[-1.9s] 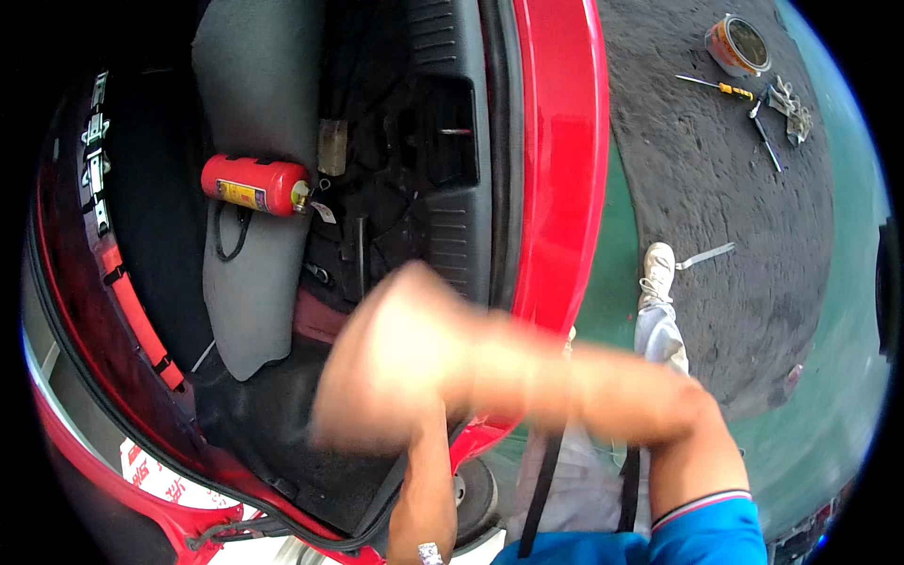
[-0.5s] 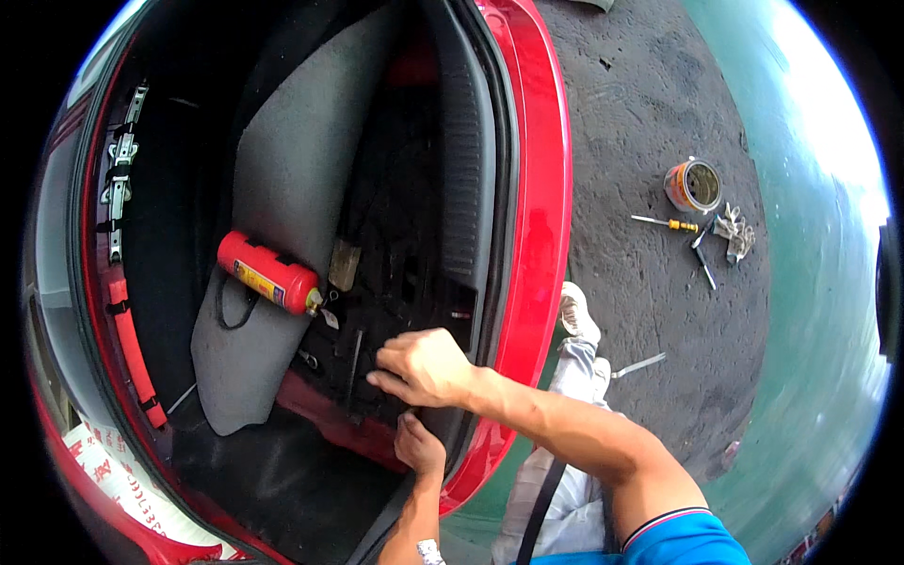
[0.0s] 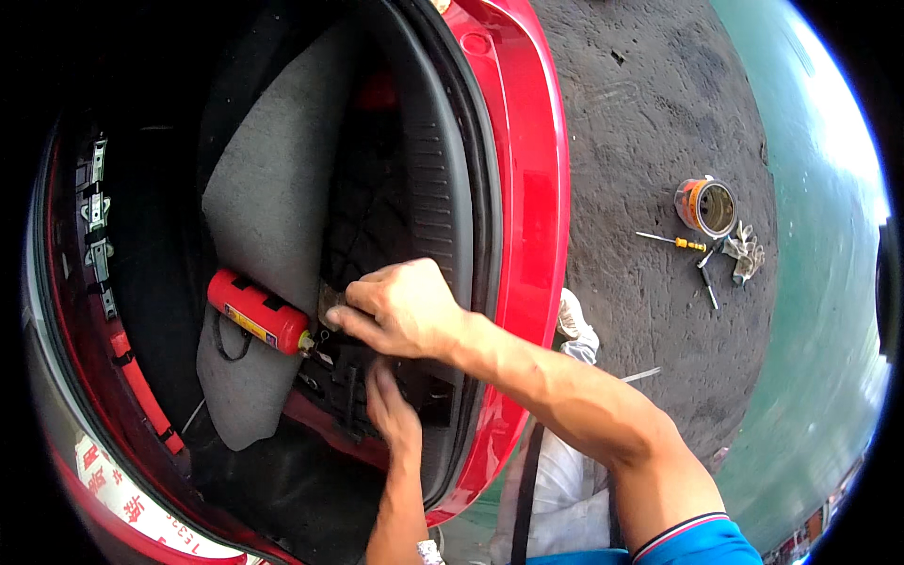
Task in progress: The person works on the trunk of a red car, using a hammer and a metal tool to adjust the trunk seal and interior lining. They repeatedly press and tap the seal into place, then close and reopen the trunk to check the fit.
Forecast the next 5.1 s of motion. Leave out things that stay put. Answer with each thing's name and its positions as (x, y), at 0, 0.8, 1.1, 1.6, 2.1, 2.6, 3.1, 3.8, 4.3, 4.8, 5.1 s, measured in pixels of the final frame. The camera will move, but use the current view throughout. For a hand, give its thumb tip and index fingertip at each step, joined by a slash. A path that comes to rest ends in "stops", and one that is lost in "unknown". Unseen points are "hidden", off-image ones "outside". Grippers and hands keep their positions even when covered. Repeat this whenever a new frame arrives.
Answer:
left hand: (386, 373)/(389, 362) (411, 297)/(419, 311) (427, 307)/(427, 324) (394, 298)/(408, 314) (441, 320)/(435, 328) (409, 284)/(428, 304) (407, 276)/(420, 296) (410, 284)/(427, 298) (295, 140)/(307, 143) outside outside
right hand: (334, 323)/(367, 317) (307, 359)/(306, 337) (359, 265)/(378, 255) (409, 253)/(420, 246) (314, 338)/(308, 320) (375, 256)/(357, 222) (365, 204)/(355, 184) (372, 205)/(371, 192) (337, 217)/(348, 208) (337, 215)/(348, 204) (372, 206)/(373, 203)

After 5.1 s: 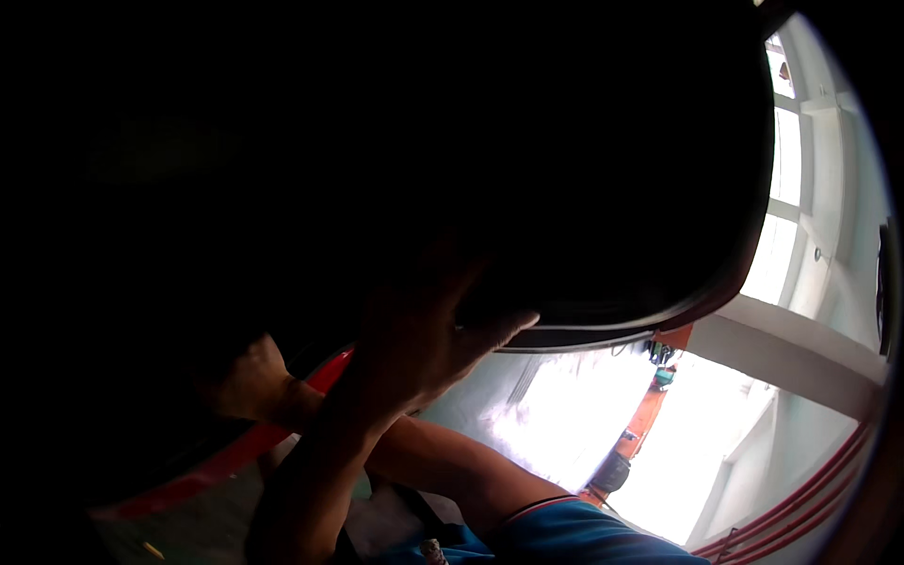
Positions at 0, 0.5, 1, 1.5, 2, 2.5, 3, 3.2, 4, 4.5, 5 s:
flat metal pry bar with forked ends: (216, 476) (216, 476) (216, 476) (216, 476) (216, 476) (216, 476) (216, 476) (216, 476) (216, 476) (247, 494) (291, 514)
left hand: (526, 329)/(500, 246) (527, 353)/(527, 279) (559, 353)/(576, 291) (416, 360)/(396, 292) (460, 362)/(462, 289) (481, 397)/(458, 315) (486, 379)/(489, 310) (476, 380)/(465, 309) (308, 278)/(264, 235) unknown
right hand: (195, 363)/(195, 352) (293, 439)/(287, 422) (361, 449)/(355, 431) (566, 467)/(558, 450) (737, 289)/(759, 269) (771, 232)/(804, 123) (694, 273)/(768, 174) (677, 268)/(723, 190) (344, 478)/(342, 478) (267, 501)/(266, 502) (229, 477)/(225, 482)

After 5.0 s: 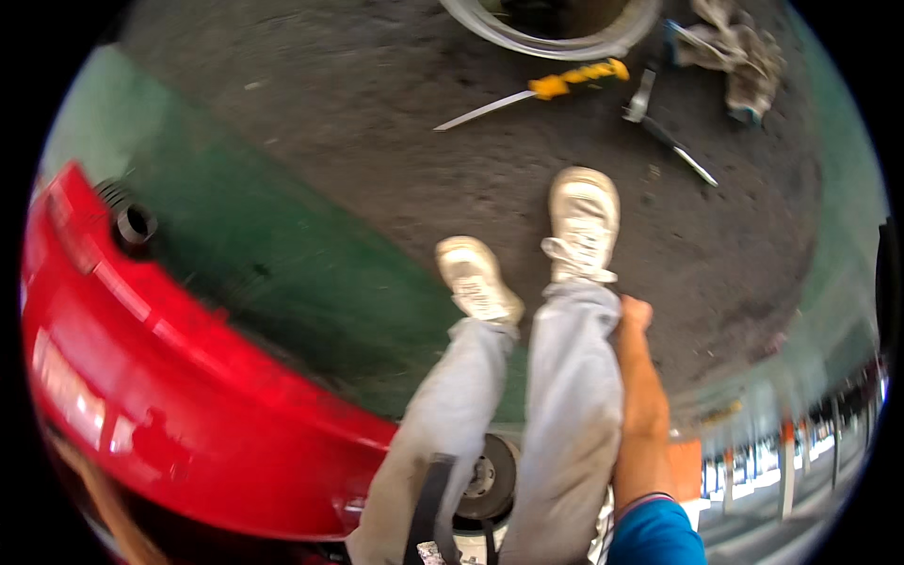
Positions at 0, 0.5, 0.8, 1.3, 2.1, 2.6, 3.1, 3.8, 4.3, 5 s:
flat metal pry bar with forked ends: (619, 392) (681, 512) hidden hidden hidden hidden hidden hidden hidden hidden
right hand: (598, 298)/(600, 310) (708, 555)/(714, 558) unknown

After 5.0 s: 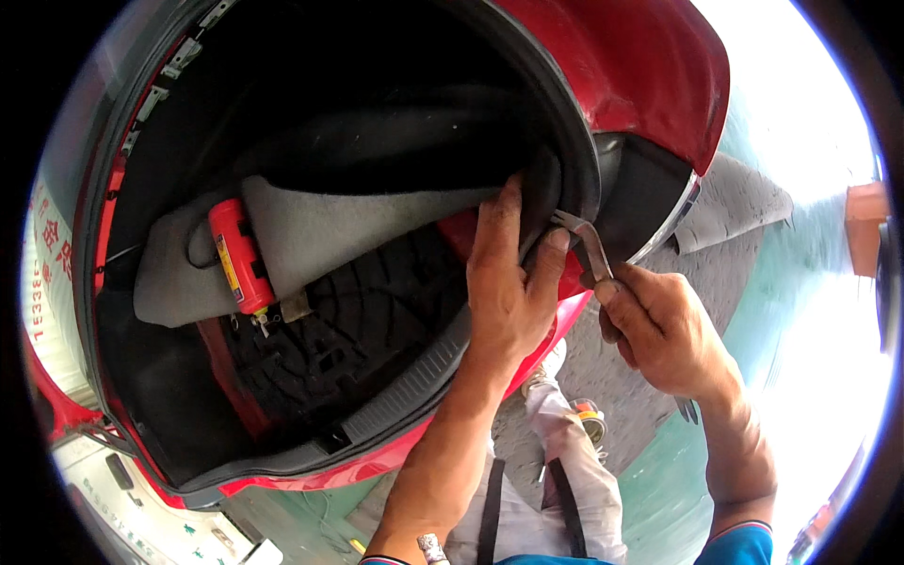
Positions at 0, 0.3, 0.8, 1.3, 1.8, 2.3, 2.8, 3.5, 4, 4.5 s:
flat metal pry bar with forked ends: (627, 311) (625, 300) (629, 290) (620, 291) (629, 295) (616, 293) (656, 315) (642, 372) (603, 410) (567, 419)
left hand: (571, 234)/(525, 173) (581, 232)/(517, 178) (596, 227)/(522, 183) (583, 205)/(517, 188) (564, 195)/(504, 183) (571, 196)/(512, 188) (574, 194)/(509, 183) (581, 199)/(511, 181) (583, 205)/(517, 182) (575, 235)/(497, 202)
right hand: (602, 287)/(613, 317) (606, 287)/(622, 313) (613, 290)/(624, 302) (597, 289)/(612, 288) (602, 283)/(603, 280) (600, 284)/(602, 279) (646, 328)/(643, 320) (617, 268)/(561, 323) (583, 258)/(535, 297) (545, 248)/(505, 285)

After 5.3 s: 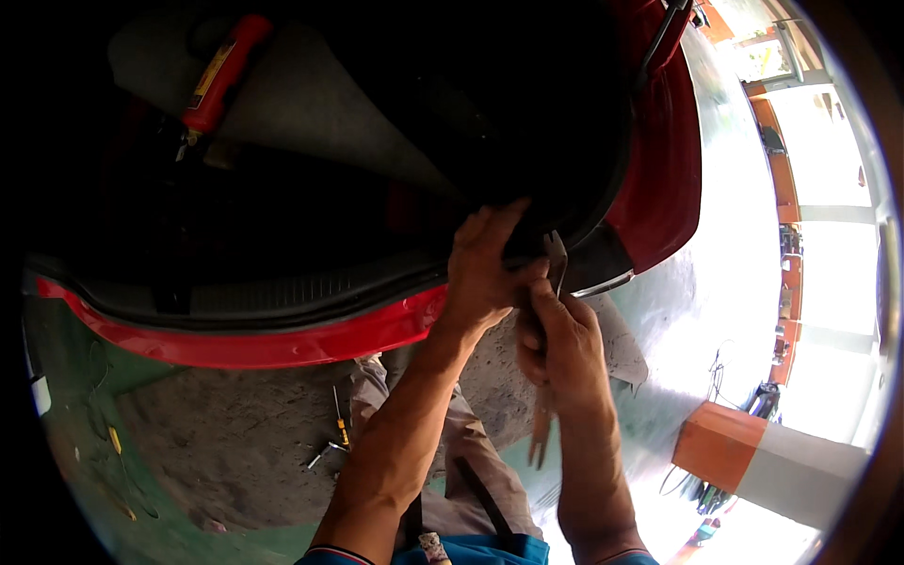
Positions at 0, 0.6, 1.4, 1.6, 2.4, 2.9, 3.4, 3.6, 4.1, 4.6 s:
flat metal pry bar with forked ends: (545, 350) (591, 346) (503, 346) (475, 336) (563, 313) (584, 330) (518, 347) (491, 343) (533, 324) (559, 332)
left hand: (543, 262)/(523, 200) (556, 258)/(531, 199) (529, 238)/(535, 206) (524, 236)/(530, 205) (554, 266)/(546, 196) (539, 245)/(541, 200) (530, 240)/(545, 199) (530, 240)/(547, 199) (527, 254)/(544, 200) (537, 260)/(541, 197)
right hand: (540, 280)/(529, 313) (609, 288)/(559, 310) (555, 270)/(513, 270) (545, 255)/(506, 251) (564, 265)/(532, 311) (576, 309)/(548, 315) (550, 282)/(511, 296) (538, 275)/(506, 284) (551, 273)/(517, 293) (551, 282)/(542, 330)

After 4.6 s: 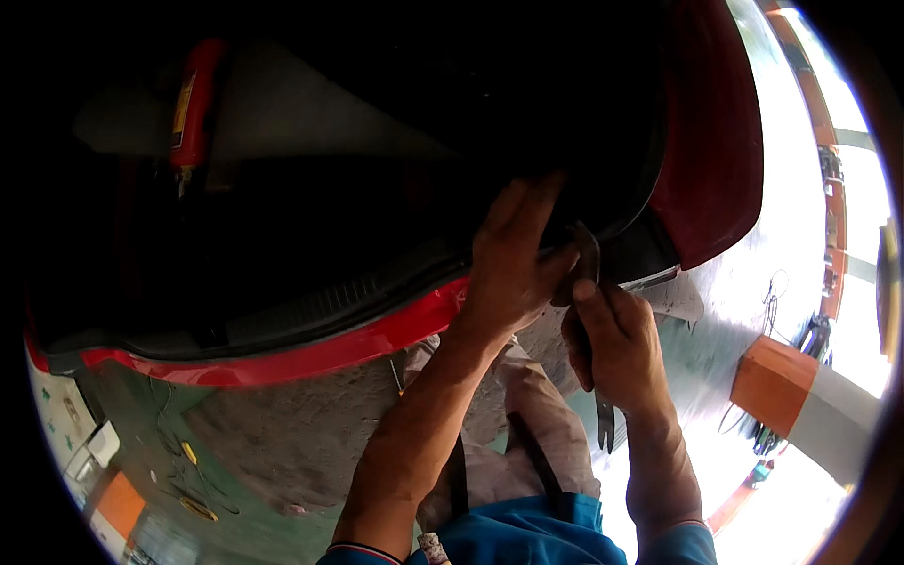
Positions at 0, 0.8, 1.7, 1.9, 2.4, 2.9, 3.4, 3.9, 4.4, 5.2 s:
flat metal pry bar with forked ends: (593, 336) (603, 344) (700, 343) (579, 188) (555, 201) (564, 226) (547, 186) (553, 220) (558, 204) (533, 357)
left hand: (565, 244)/(560, 171) (565, 236)/(547, 174) (578, 233)/(552, 178) (586, 231)/(561, 174) (578, 219)/(557, 183) (562, 242)/(514, 196) (563, 220)/(515, 186) (534, 263)/(493, 199) (533, 241)/(499, 188) (538, 207)/(518, 199)
right hand: (580, 279)/(575, 331) (593, 305)/(571, 326) (664, 290)/(642, 244) (593, 212)/(592, 205) (579, 215)/(574, 198) (581, 239)/(572, 223) (580, 204)/(574, 186) (595, 244)/(544, 200) (597, 228)/(552, 186) (539, 362)/(520, 358)

